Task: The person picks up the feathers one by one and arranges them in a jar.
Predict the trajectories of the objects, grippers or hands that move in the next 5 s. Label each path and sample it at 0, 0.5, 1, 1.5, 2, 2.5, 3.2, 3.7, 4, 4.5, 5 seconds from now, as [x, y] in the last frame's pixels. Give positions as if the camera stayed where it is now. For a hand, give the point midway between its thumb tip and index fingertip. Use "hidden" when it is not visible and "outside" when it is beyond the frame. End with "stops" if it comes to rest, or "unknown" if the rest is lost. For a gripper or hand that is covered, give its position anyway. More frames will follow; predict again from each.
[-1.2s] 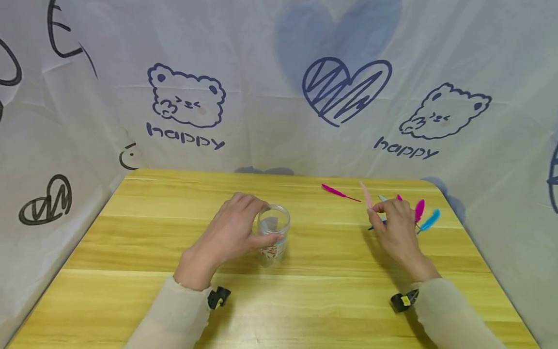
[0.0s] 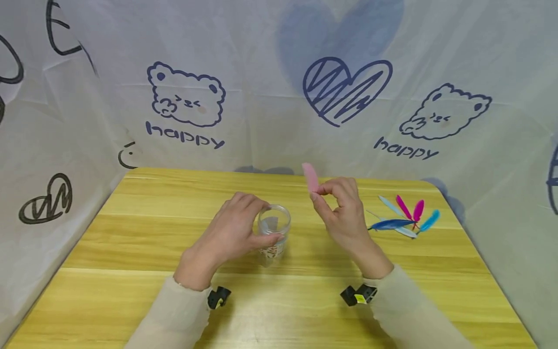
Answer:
pale pink feather: [312, 182] [283, 194] [281, 197] [281, 201] [278, 202] [276, 210] hidden hidden hidden hidden hidden
right hand: [311, 195] [284, 206] [281, 208] [282, 210] [281, 212] [279, 213] [293, 202] [330, 199] [349, 198] [354, 188] [340, 186]

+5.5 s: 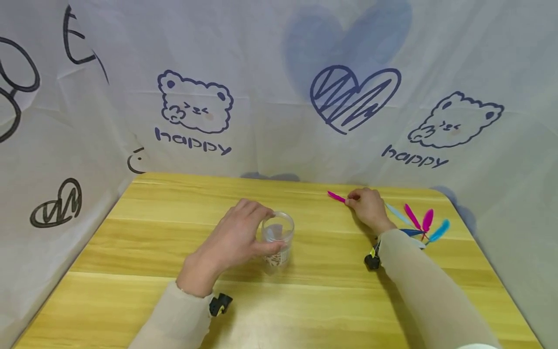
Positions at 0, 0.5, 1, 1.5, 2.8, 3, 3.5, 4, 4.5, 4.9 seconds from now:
magenta feather: [341, 199] [341, 199] [340, 201] [345, 199] [346, 195] [342, 192] [326, 189] [302, 188] [286, 202] [288, 207]
right hand: [341, 197] [341, 199] [342, 201] [346, 196] [342, 200] [338, 198] [321, 195] [296, 196] [283, 209] [286, 212]

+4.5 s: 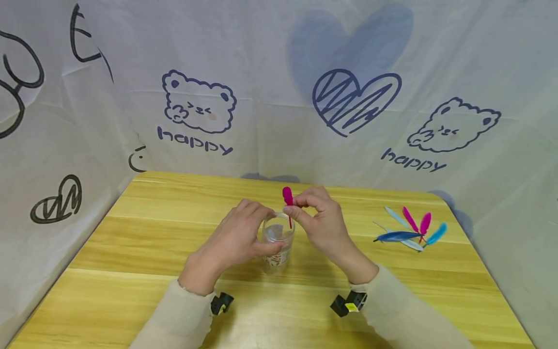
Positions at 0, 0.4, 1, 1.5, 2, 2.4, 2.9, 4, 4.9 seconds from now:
magenta feather: [289, 202] [290, 207] [289, 209] [288, 210] [278, 224] [278, 224] [280, 223] hidden hidden
right hand: [285, 208] [287, 212] [287, 215] [286, 217] [285, 217] [285, 215] [278, 210] [283, 221] [364, 209]

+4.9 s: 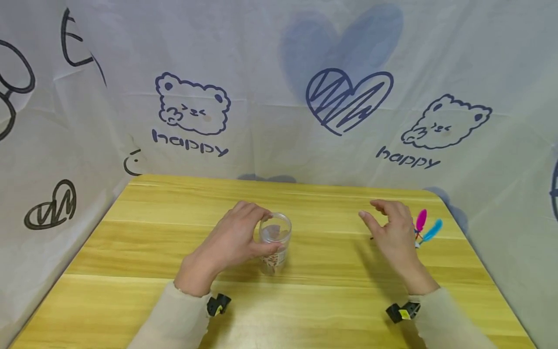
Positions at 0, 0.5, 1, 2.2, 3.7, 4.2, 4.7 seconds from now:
dark blue feather: [393, 233] [393, 233] [393, 233] [383, 231] [381, 225] [381, 214] [370, 206]
pale blue feather: [405, 240] [405, 240] [405, 240] [377, 229] [376, 223] stops
right hand: [360, 208] [407, 213] [399, 224] [378, 224] [377, 234] [376, 222] [363, 209]

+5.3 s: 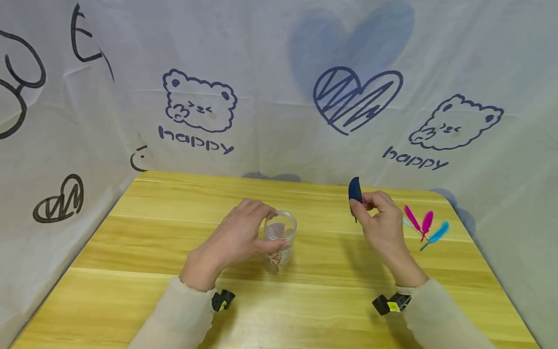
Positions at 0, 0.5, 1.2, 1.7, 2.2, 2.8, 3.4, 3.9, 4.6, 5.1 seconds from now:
dark blue feather: [355, 196] [321, 192] [286, 205] [283, 213] [283, 215] [283, 217] [279, 230] [276, 235] stops
right hand: [348, 202] [315, 198] [283, 213] [278, 221] [279, 224] [279, 225] [278, 225] [280, 222] [313, 210] [356, 209]

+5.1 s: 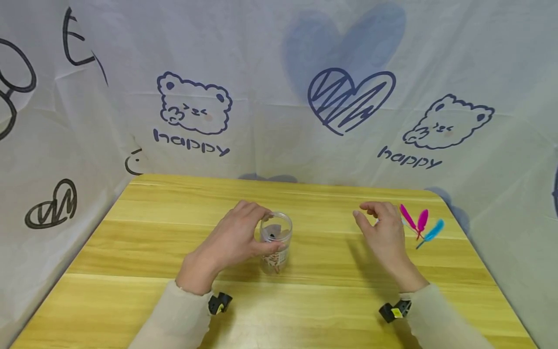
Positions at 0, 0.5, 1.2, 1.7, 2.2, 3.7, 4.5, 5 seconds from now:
pale blue feather: [377, 224] [377, 224] [379, 221] [379, 221] [379, 220] [367, 206] [356, 196] [328, 188]
right hand: [352, 209] [378, 215] [371, 221] [371, 224] [372, 227] [367, 213] [351, 204] [324, 196]

